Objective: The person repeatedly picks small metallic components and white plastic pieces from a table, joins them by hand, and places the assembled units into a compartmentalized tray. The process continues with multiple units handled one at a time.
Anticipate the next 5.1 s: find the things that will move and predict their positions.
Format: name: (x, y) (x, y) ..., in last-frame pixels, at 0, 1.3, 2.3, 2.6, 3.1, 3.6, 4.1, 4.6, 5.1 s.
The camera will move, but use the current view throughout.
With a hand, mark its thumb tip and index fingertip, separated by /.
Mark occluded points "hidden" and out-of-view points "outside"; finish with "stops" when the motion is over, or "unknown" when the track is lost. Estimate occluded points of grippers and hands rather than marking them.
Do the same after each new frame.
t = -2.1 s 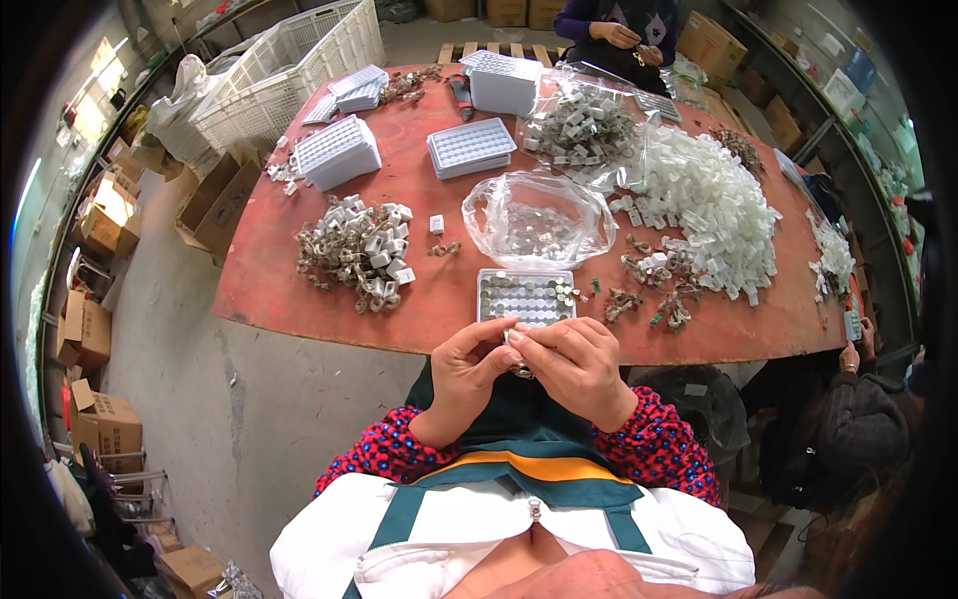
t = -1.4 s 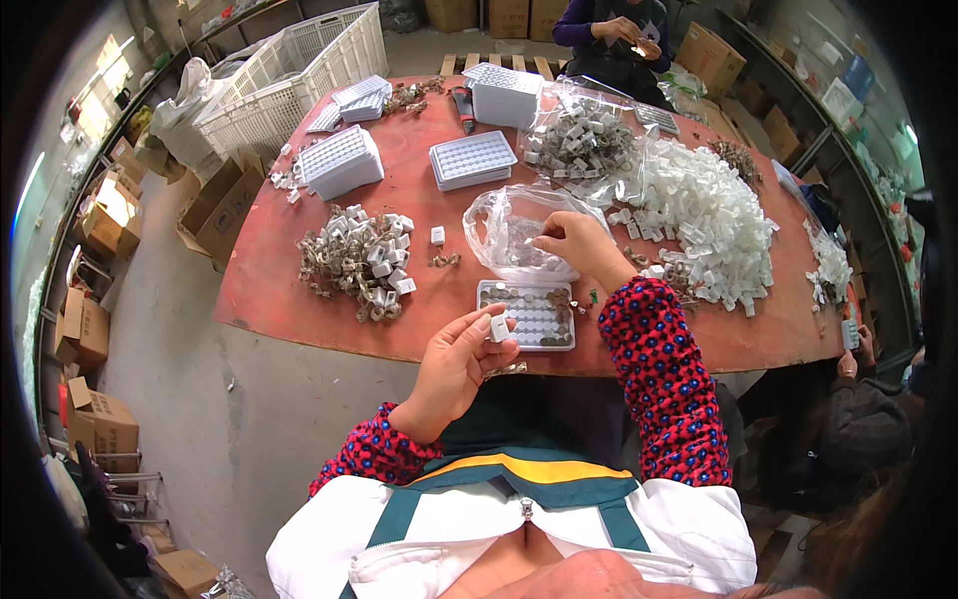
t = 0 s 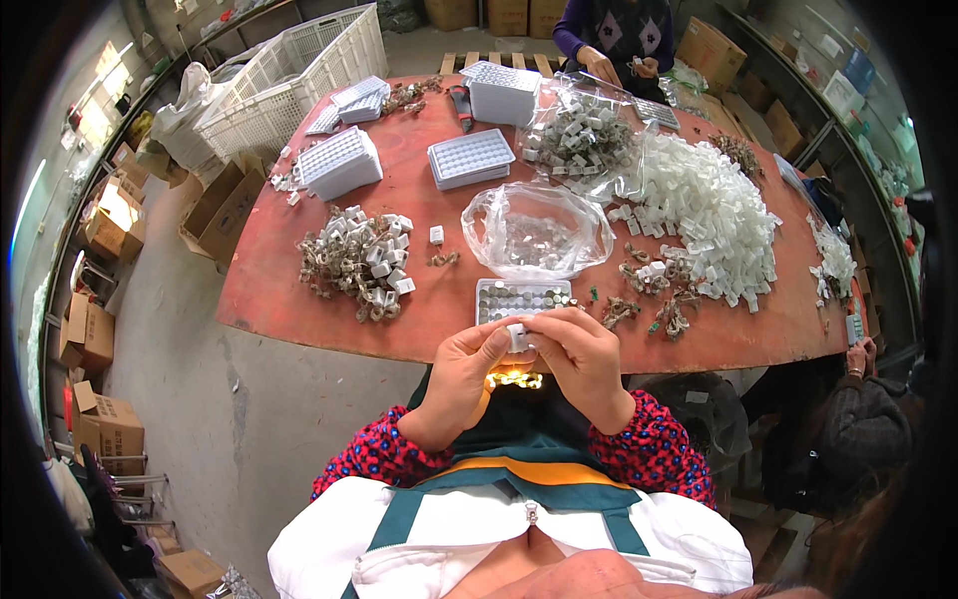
white hinged battery case: hidden (587, 284) (513, 314) (506, 309) (553, 293) (528, 307) (528, 327) (527, 330) (504, 321)
coiled LED wire string: hidden hidden (593, 277) (606, 276) (628, 276) (562, 345) (547, 343) (548, 363) hidden
left hand: (500, 332)/(524, 320) (532, 332)/(554, 340) (527, 329)/(528, 304) (520, 318)/(526, 303) (556, 298)/(568, 288) (531, 328)/(544, 304) (541, 352)/(543, 316) (537, 358)/(539, 326) (517, 338)/(522, 309)
right hand: (533, 336)/(530, 324) (619, 296)/(620, 282) (595, 284)/(596, 258) (623, 251)/(623, 236) (637, 267)/(633, 251) (579, 325)/(578, 312) (558, 346)/(558, 332) (554, 351)/(551, 342) (536, 356)/(534, 332)

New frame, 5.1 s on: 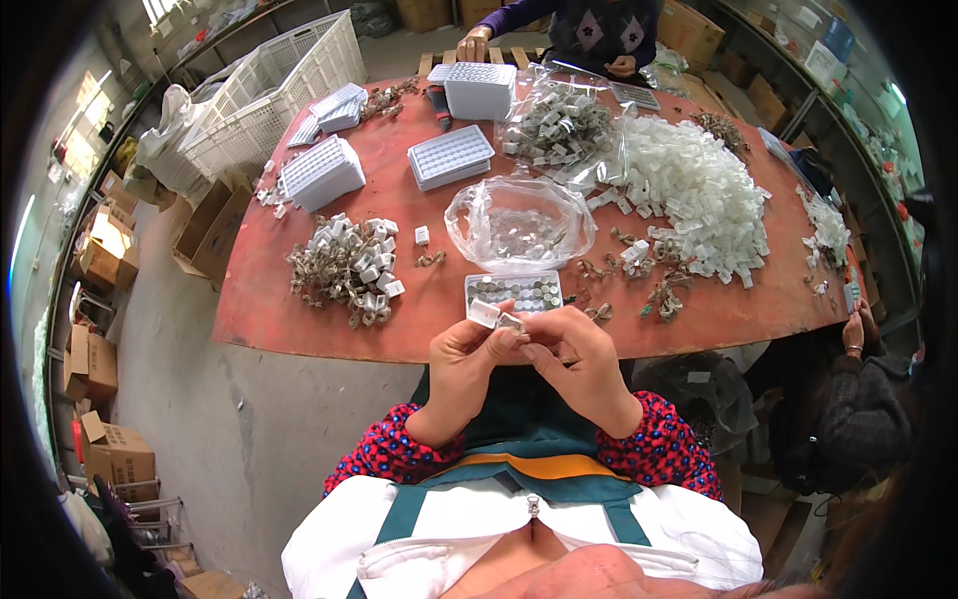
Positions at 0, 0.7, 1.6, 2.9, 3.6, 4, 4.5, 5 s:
coiled LED wire string: hidden hidden (520, 372) (498, 373) (499, 372) (484, 370) (496, 372) (474, 371)
left hand: (507, 332)/(511, 302) (509, 334)/(511, 305) (505, 338)/(505, 311) (491, 319)/(502, 303) (501, 333)/(503, 311) (486, 327)/(485, 310) (499, 332)/(498, 312) (479, 328)/(479, 312)
right hand: (527, 348)/(523, 325) (530, 334)/(531, 332) (527, 342)/(531, 334) (546, 286)/(541, 279) (518, 329)/(517, 320) (523, 285)/(521, 280) (513, 328)/(516, 319) (510, 291)/(505, 278)

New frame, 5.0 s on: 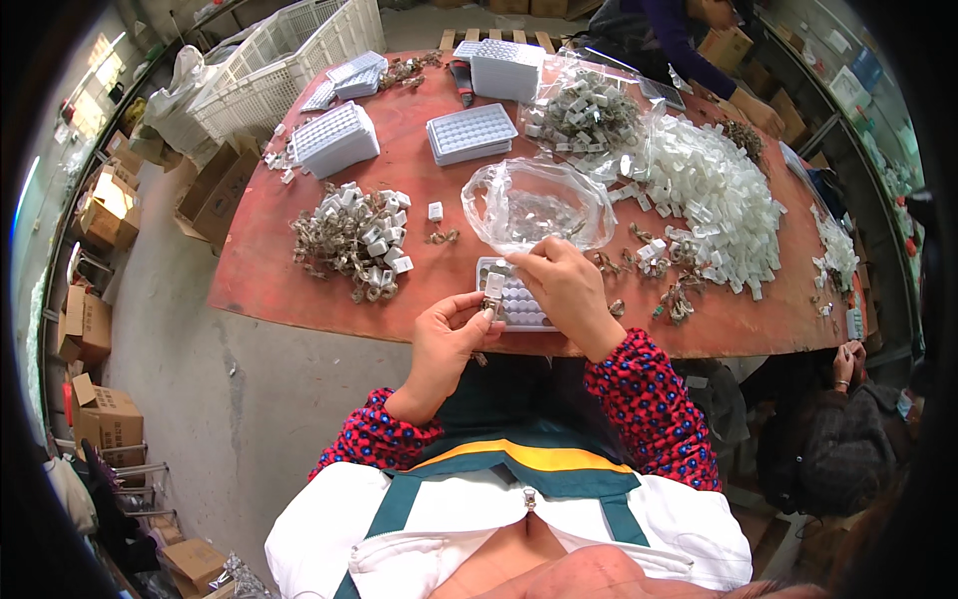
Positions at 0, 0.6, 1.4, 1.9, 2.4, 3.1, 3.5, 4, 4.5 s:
white hinged battery case: (494, 291) (512, 293) (512, 304) (509, 323) (505, 330) (504, 319) (507, 312) stops
coiled LED wire string: (479, 356) (492, 362) (492, 362) (504, 376) (507, 388) (516, 384) (497, 374) (491, 370) (489, 371)
left hand: (488, 313)/(488, 296) (504, 320)/(504, 296) (508, 321)/(509, 299) (509, 337)/(508, 303) (507, 341)/(506, 315) (503, 329)/(505, 306) (504, 326)/(506, 289) (479, 305)/(497, 291) (481, 303)/(500, 289)
right hand: (523, 277)/(518, 264) (523, 316)/(523, 304) (526, 300)/(526, 288) (526, 344)/(524, 327) (517, 345)/(518, 329) (530, 320)/(523, 300) (534, 219)/(535, 208) (545, 210)/(547, 201) (536, 207)/(538, 202)

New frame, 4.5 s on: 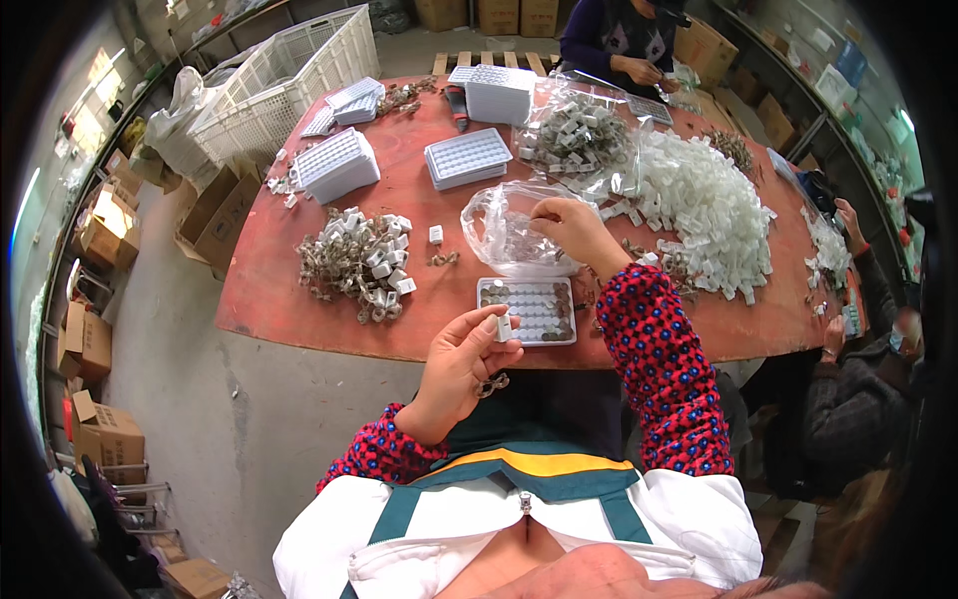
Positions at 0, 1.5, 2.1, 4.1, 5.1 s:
white hinged battery case: (504, 326) (528, 328) (532, 333) (425, 226) (425, 226)
coiled LED wire string: (493, 385) (509, 382) (514, 377) hidden hidden
coiled LED wire string: hidden hidden hidden (586, 276) (613, 280)
left hand: (483, 320)/(500, 307) (513, 326)/(527, 309) (520, 333)/(531, 314) (570, 263)/(575, 236) (605, 289)/(611, 270)
right hand: (532, 227)/(533, 223) (550, 330)/(550, 322) (550, 340)/(552, 324) (602, 274)/(597, 251) (632, 277)/(626, 251)

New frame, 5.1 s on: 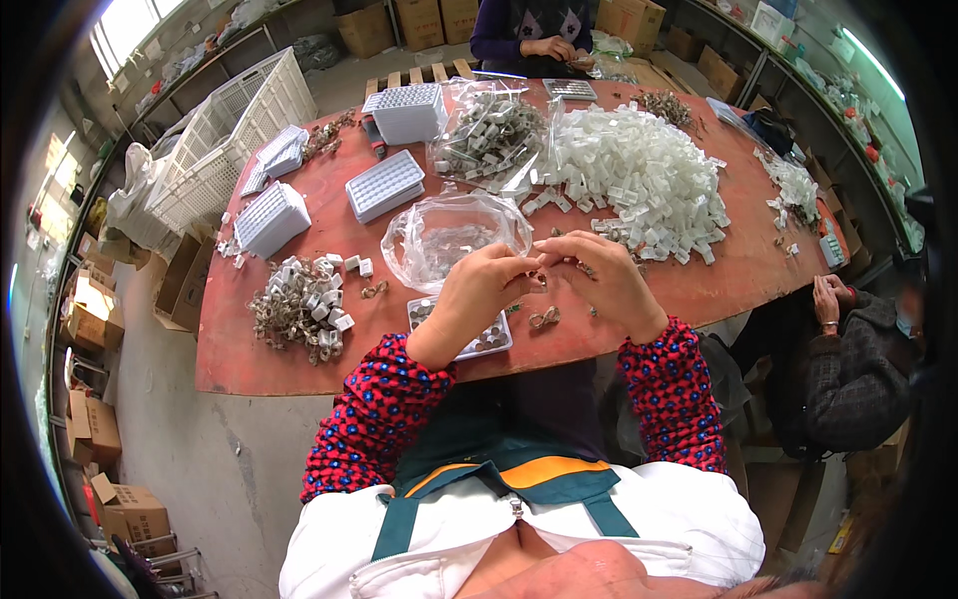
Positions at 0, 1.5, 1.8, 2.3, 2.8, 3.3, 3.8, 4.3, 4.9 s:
coiled LED wire string: (539, 276) (536, 284) (538, 291) (536, 287) (557, 265) (563, 294) (571, 321) (621, 312) (580, 299)
left hand: (534, 286)/(537, 265) (529, 282)/(533, 267) (530, 282)/(534, 277) (532, 279)/(532, 269) (519, 252)/(526, 252) (544, 279)/(558, 272) (548, 306)/(557, 307) (539, 204)/(537, 204) (520, 248)/(527, 247)
right hand: (557, 268)/(541, 244) (551, 280)/(537, 248) (552, 282)/(535, 259) (548, 277)/(535, 251) (566, 268)/(567, 248) (558, 299)/(562, 275) (563, 323)/(570, 308) (628, 297)/(626, 284) (583, 304)/(582, 293)

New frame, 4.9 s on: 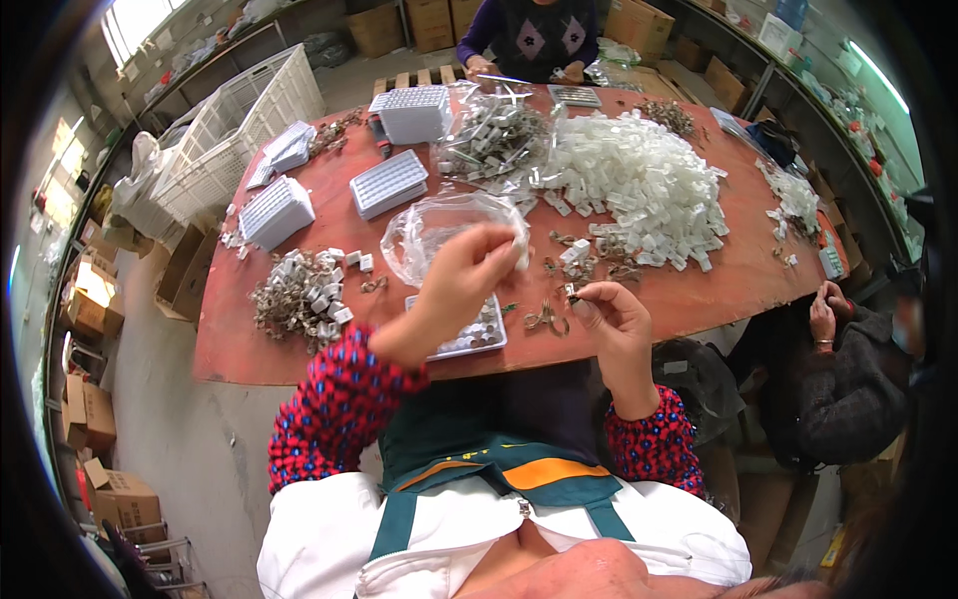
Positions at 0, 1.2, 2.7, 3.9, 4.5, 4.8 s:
coiled LED wire string: (573, 299) (490, 382) (476, 370) hidden (450, 388) (443, 388)
white hinged battery case: (521, 250) (460, 342) (441, 336) (438, 332) (432, 320) (436, 321)
left hand: (517, 249)/(524, 248) (471, 364)/(465, 342) (460, 359)/(457, 335) (437, 343)/(451, 326) (424, 334)/(437, 321) (437, 344)/(442, 323)
right hand: (577, 304)/(576, 294) (489, 347)/(477, 344) (475, 358)/(467, 348) (462, 360)/(462, 351) (485, 315)/(476, 306) (460, 336)/(456, 327)

